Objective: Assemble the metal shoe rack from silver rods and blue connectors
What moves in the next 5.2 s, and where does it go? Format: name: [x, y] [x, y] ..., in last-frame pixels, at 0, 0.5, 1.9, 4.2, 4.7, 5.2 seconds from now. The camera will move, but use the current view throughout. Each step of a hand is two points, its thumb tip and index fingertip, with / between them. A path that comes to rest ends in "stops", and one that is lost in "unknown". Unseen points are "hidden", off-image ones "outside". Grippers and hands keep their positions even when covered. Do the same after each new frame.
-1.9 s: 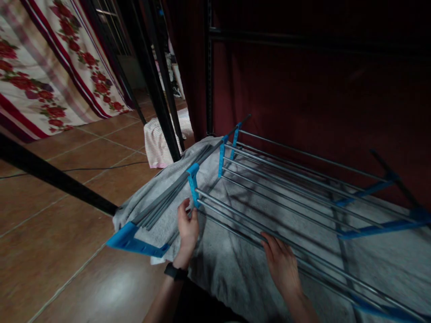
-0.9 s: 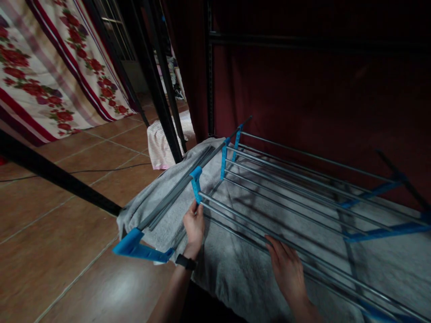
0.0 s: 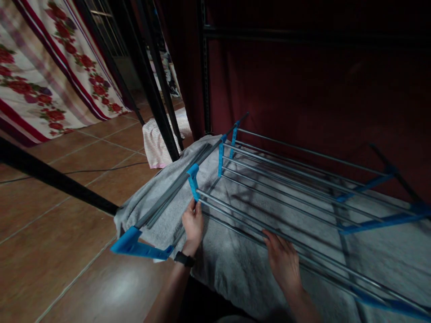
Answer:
metal shoe rack with blue connectors: [269, 202] [267, 202] [272, 204] [281, 199] [285, 198] [276, 197]
left hand: [199, 202]/[199, 197] [200, 209]/[198, 197] [204, 213]/[206, 206] unknown
right hand: [267, 240]/[262, 233] [254, 253]/[244, 240] [260, 243]/[253, 236] [373, 308]/[386, 299] [365, 304]/[370, 286] [372, 312]/[385, 306]

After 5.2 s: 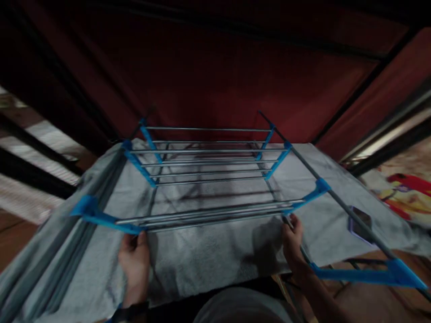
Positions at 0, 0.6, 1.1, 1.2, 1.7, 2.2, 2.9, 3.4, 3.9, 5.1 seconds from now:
metal shoe rack with blue connectors: [210, 182] [207, 190] [208, 190] [209, 189] [208, 189] [209, 189] [210, 189] [210, 190] [211, 189] [219, 179]
left hand: [145, 232]/[142, 230] [141, 231]/[137, 226] [141, 232]/[138, 226] [141, 232]/[138, 226] [140, 232]/[135, 223] [139, 233]/[136, 224] [137, 232]/[139, 227] [137, 233]/[139, 230] [138, 234]/[134, 230] unknown
right hand: [285, 223]/[290, 214] [218, 228]/[209, 219] [210, 222]/[205, 219] [210, 222]/[205, 220] [207, 222]/[203, 220] [207, 223]/[202, 220] [209, 223]/[202, 222] [208, 222]/[202, 221] [210, 223]/[208, 221] [237, 230]/[229, 221]

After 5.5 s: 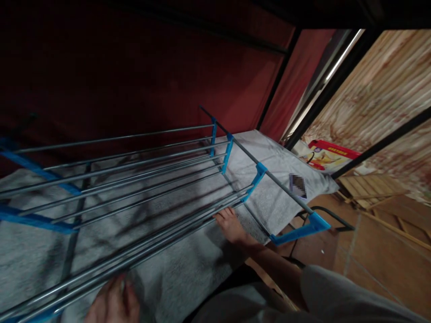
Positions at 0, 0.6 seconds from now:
left hand: [139, 287]/[136, 264] [157, 255]/[161, 247]
right hand: [216, 222]/[211, 217] [227, 220]/[222, 216]

